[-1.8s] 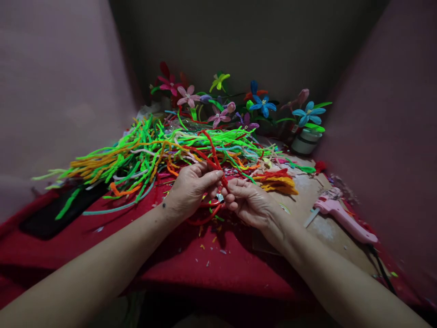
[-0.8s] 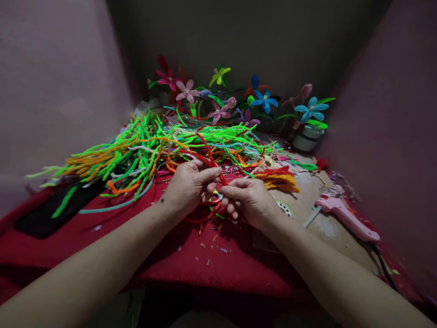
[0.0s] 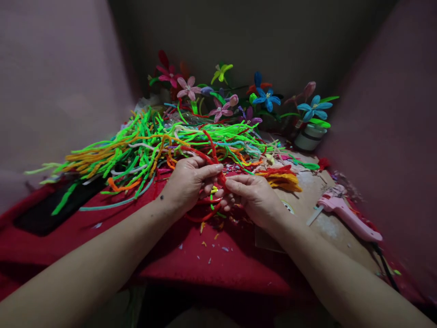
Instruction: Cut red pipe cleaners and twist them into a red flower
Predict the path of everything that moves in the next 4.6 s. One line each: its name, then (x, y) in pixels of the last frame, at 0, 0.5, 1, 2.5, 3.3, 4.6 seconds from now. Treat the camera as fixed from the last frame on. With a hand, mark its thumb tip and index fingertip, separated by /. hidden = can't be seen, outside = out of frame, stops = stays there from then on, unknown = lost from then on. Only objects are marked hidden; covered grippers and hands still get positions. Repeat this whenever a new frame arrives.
red pipe cleaner piece: (219, 171) (221, 175) (223, 177) (216, 190) (230, 181) (224, 183)
left hand: (226, 167)/(218, 174) (228, 168)/(220, 173) (230, 171)/(223, 179) (229, 186)/(218, 193) (237, 182)/(225, 188) (225, 180)/(215, 187)
right hand: (225, 182)/(221, 187) (223, 185)/(220, 189) (222, 186)/(219, 191) (235, 193)/(232, 202) (232, 187)/(231, 199) (232, 180)/(227, 185)

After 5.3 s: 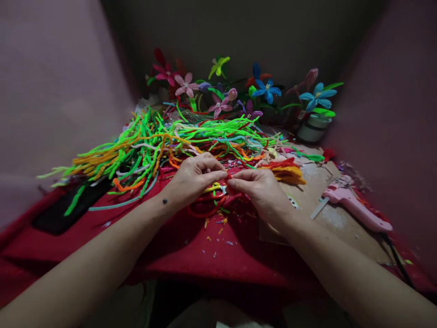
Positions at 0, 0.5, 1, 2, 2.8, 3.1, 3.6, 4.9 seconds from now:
red pipe cleaner piece: (227, 177) (225, 183) (230, 179) (229, 180) (226, 184) (226, 178) (227, 178) (236, 166)
left hand: (229, 175)/(227, 180) (232, 171)/(229, 178) (231, 170)/(230, 173) (233, 167)/(229, 179) (231, 167)/(230, 175) (231, 167)/(223, 174) (231, 167)/(221, 179) (232, 174)/(231, 166)
right hand: (227, 182)/(226, 187) (229, 177)/(226, 184) (221, 185)/(228, 193) (221, 184)/(234, 195) (223, 182)/(221, 188) (220, 185)/(224, 196) (221, 186)/(231, 199) (238, 174)/(243, 181)

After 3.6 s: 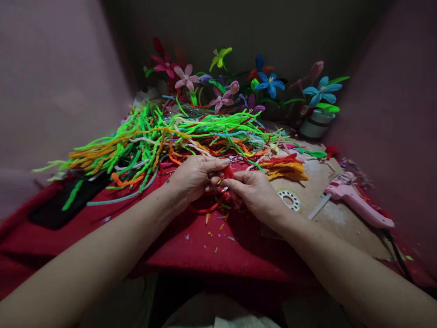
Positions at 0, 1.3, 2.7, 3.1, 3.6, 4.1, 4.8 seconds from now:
red pipe cleaner piece: (229, 173) (238, 161) (234, 167) (237, 167) (239, 166) (237, 166) (237, 170)
left hand: (233, 162)/(223, 174) (234, 169)/(233, 160) (235, 179)/(232, 178) (236, 181)/(232, 181) (238, 184)/(233, 186) (240, 173)/(231, 172) (244, 184)/(236, 183)
right hand: (222, 180)/(232, 194) (240, 169)/(245, 176) (234, 178)/(234, 180) (233, 169)/(239, 175) (235, 168)/(242, 173) (232, 171)/(238, 175) (234, 176)/(237, 178)

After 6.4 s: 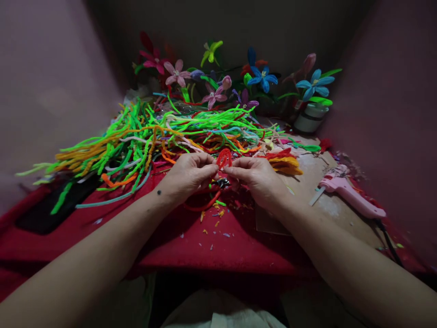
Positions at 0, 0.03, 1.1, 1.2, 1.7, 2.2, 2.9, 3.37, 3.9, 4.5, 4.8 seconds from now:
red pipe cleaner piece: (224, 160) (224, 161) (227, 162) (227, 162) (232, 161) (229, 158) (232, 167) stops
left hand: (223, 167)/(220, 173) (223, 168)/(220, 174) (225, 171)/(224, 170) (225, 171)/(225, 167) (227, 173)/(228, 164) (226, 169)/(228, 159) (229, 172)/(227, 174) (231, 176)/(228, 179) (228, 170)/(225, 175) (226, 177)/(220, 182) (229, 171)/(224, 176)
right hand: (222, 169)/(231, 176) (222, 168)/(231, 174) (227, 163)/(231, 169) (228, 162)/(230, 169) (231, 164)/(236, 174) (235, 157)/(236, 175) (234, 156)/(239, 161) (234, 156)/(241, 159) (226, 166)/(231, 171) (222, 169)/(224, 174) (224, 166)/(230, 174)

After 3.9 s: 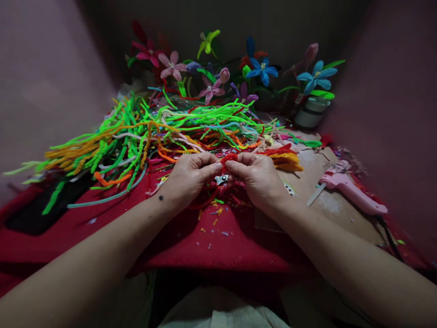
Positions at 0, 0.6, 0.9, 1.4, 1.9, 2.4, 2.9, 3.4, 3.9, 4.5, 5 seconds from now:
red pipe cleaner piece: (228, 161) (226, 162) (228, 160) (228, 161) (226, 155) (227, 157) (227, 157) (225, 158) (223, 153) (220, 165) (218, 169)
left hand: (226, 166)/(223, 173) (223, 174)/(218, 180) (227, 168)/(222, 173) (225, 169)/(219, 179) (224, 164)/(222, 167) (228, 167)/(225, 169) (226, 165)/(222, 165) (228, 168)/(219, 172) (224, 167)/(221, 162) (222, 161)/(221, 160) (224, 160)/(218, 169)
right hand: (223, 162)/(229, 168) (219, 166)/(222, 171) (222, 163)/(228, 171) (221, 163)/(223, 168) (223, 164)/(230, 173) (228, 169)/(231, 173) (224, 169)/(223, 171) (223, 171)/(222, 171) (222, 164)/(229, 171) (215, 171)/(221, 182) (212, 175)/(220, 185)

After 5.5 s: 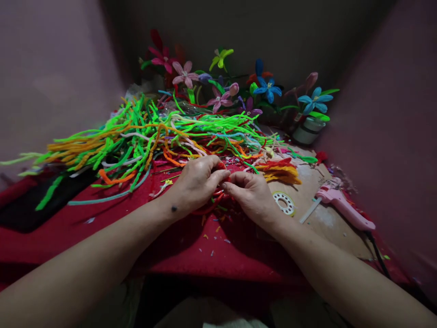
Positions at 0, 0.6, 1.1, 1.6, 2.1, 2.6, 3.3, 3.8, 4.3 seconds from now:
red pipe cleaner piece: (225, 179) (227, 173) (223, 169) (224, 168) (225, 170) (226, 170) (223, 179) stops
left hand: (229, 172)/(229, 178) (231, 169)/(227, 177) (233, 169)/(225, 177) (239, 176)/(235, 179) (236, 178)/(233, 181) (234, 179)/(228, 187) (230, 168)/(225, 174) stops
right hand: (220, 184)/(228, 193) (224, 175)/(229, 184) (224, 175)/(230, 182) (228, 179)/(232, 183) (228, 180)/(232, 184) (231, 183)/(234, 187) (225, 181)/(226, 188) (224, 181)/(228, 189) (219, 183)/(229, 195)

